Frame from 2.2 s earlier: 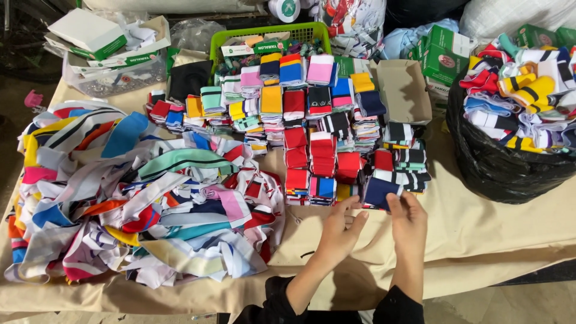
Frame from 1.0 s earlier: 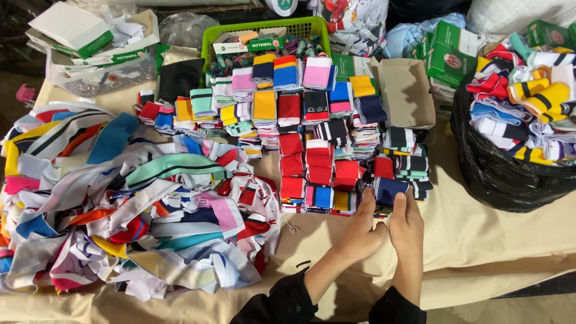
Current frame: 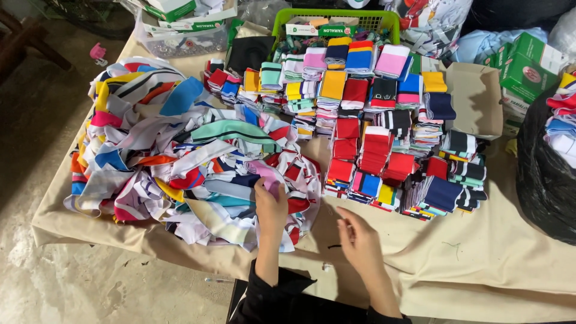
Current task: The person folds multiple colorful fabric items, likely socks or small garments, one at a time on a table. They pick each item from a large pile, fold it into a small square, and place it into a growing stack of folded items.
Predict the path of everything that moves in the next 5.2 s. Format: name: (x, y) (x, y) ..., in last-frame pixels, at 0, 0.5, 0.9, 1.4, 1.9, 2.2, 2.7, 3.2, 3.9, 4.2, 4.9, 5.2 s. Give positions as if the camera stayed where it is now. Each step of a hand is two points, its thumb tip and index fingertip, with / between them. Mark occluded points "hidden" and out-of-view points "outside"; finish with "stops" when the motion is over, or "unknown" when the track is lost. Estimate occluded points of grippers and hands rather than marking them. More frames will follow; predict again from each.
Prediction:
pink and white fabric strip: (267, 178) (273, 175) (319, 205) (332, 203) (331, 204) (326, 204) (299, 201) (303, 209) (299, 203) (279, 210) (327, 217) (338, 221)
left hand: (281, 185)/(265, 180) (262, 161)/(264, 164) (313, 195)/(308, 206) (305, 196)/(303, 194) (309, 202)/(308, 184) (322, 220)/(322, 187) (278, 189)/(281, 186) (294, 184)/(283, 186) (245, 186)/(252, 179) (196, 202)/(207, 193) (339, 216)/(328, 207) (351, 230)/(339, 226)
right hand: (339, 225)/(336, 208) (325, 234)/(320, 222) (316, 217)/(332, 201) (367, 203)/(366, 199) (363, 209)/(364, 196) (340, 210)/(338, 197) (325, 206)/(329, 200) (327, 229)/(322, 220) (357, 222)/(365, 219) (358, 217)/(361, 216) (358, 217)/(359, 216) (368, 220)/(369, 219)

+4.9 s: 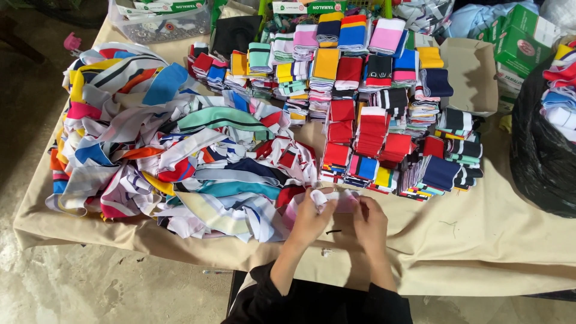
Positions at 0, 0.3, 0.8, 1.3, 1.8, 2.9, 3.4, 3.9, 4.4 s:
pink and white fabric strip: (322, 202) (334, 206) (317, 205) (312, 212) (308, 195) (320, 200) (325, 199) (337, 199) (338, 205)
left hand: (335, 200)/(323, 192) (347, 214)/(335, 210) (324, 207)/(322, 201) (295, 215)/(289, 205) (288, 196)/(285, 191) (302, 181)/(292, 175) (351, 216)/(348, 209) (337, 200)/(334, 197) (340, 202)/(338, 210)
right hand: (354, 200)/(355, 200) (364, 203)/(365, 202) (364, 204)/(362, 206) (346, 208)/(347, 206) (367, 201)/(368, 205) (374, 204)/(383, 205) (365, 202)/(377, 201) (383, 203)/(381, 203) (373, 217)/(368, 214)

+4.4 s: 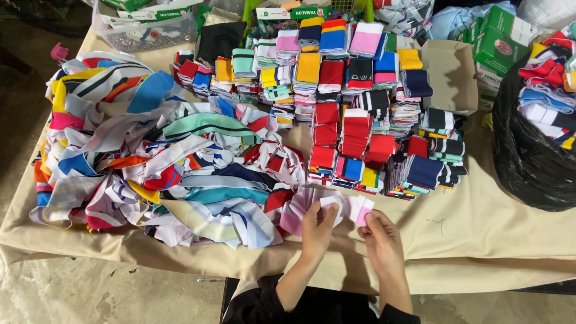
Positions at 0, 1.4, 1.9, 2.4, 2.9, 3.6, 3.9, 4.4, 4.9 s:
pink and white fabric strip: (333, 207) (342, 203) (346, 209) (350, 224) (338, 213) (336, 214) (340, 211) (342, 215) (339, 218)
left hand: (335, 203)/(334, 212) (343, 202)/(343, 198) (360, 210)/(354, 203) (340, 187)/(344, 190) (348, 186)/(342, 185) (335, 181)/(332, 184) (345, 201)/(326, 175) (338, 202)/(341, 178) (333, 194)/(344, 199)
right hand: (368, 217)/(363, 214) (355, 207)/(354, 198) (370, 207)/(367, 203) (369, 245)/(363, 237) (356, 197)/(353, 187) (344, 204)/(344, 200) (355, 196)/(352, 195) (359, 200)/(355, 193) (356, 200)/(348, 205)

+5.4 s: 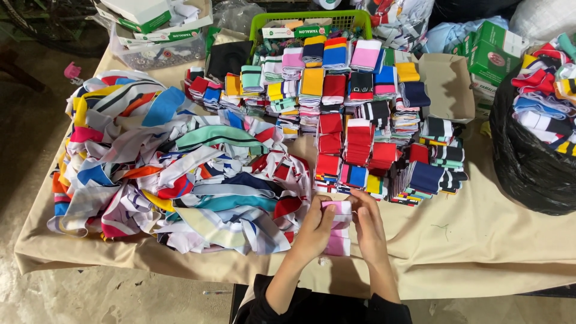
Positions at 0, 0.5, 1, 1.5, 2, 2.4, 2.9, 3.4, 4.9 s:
pink and white fabric strip: (337, 226) (339, 225) (340, 223) (340, 231) (339, 232) (338, 230) (346, 223) (345, 208) (346, 216)
left hand: (334, 201)/(337, 202) (334, 208)/(336, 209) (344, 221)/(340, 203) (326, 221)/(339, 216) (332, 211)/(339, 218) (333, 212)/(336, 210) (341, 208)/(349, 204) (341, 193)/(348, 189) (340, 207)/(344, 199)
right hand: (363, 208)/(352, 193) (345, 221)/(344, 205) (352, 217)/(350, 214) (360, 216)/(351, 220) (356, 215)/(351, 224) (358, 218)/(348, 202) (356, 226)/(358, 212) (347, 221)/(346, 202) (367, 210)/(363, 205)

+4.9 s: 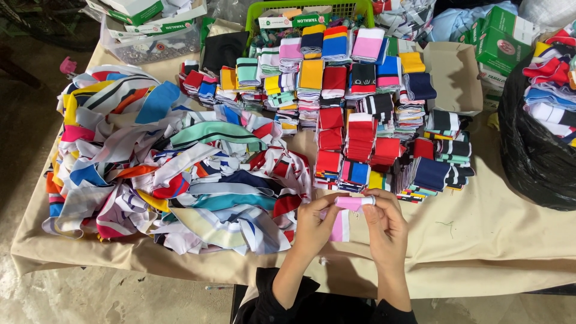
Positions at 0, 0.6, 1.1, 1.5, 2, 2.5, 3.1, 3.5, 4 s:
pink and white fabric strip: (346, 213) (345, 213) (345, 213) (344, 216) (347, 216) (345, 216) (341, 218) (343, 224) (341, 224)
left hand: (340, 204)/(344, 196) (340, 208)/(347, 199) (345, 209)/(348, 204) (339, 208)/(341, 207) (338, 211)/(348, 198) (337, 205)/(342, 203) (341, 202)/(345, 197) stops
right hand: (367, 207)/(363, 202) (363, 208)/(361, 201) (362, 207)/(361, 205) (352, 217)/(349, 207) (361, 210)/(357, 200) (364, 207)/(352, 204) (349, 212)/(348, 200) (354, 216)/(354, 211) (349, 211)/(348, 202)

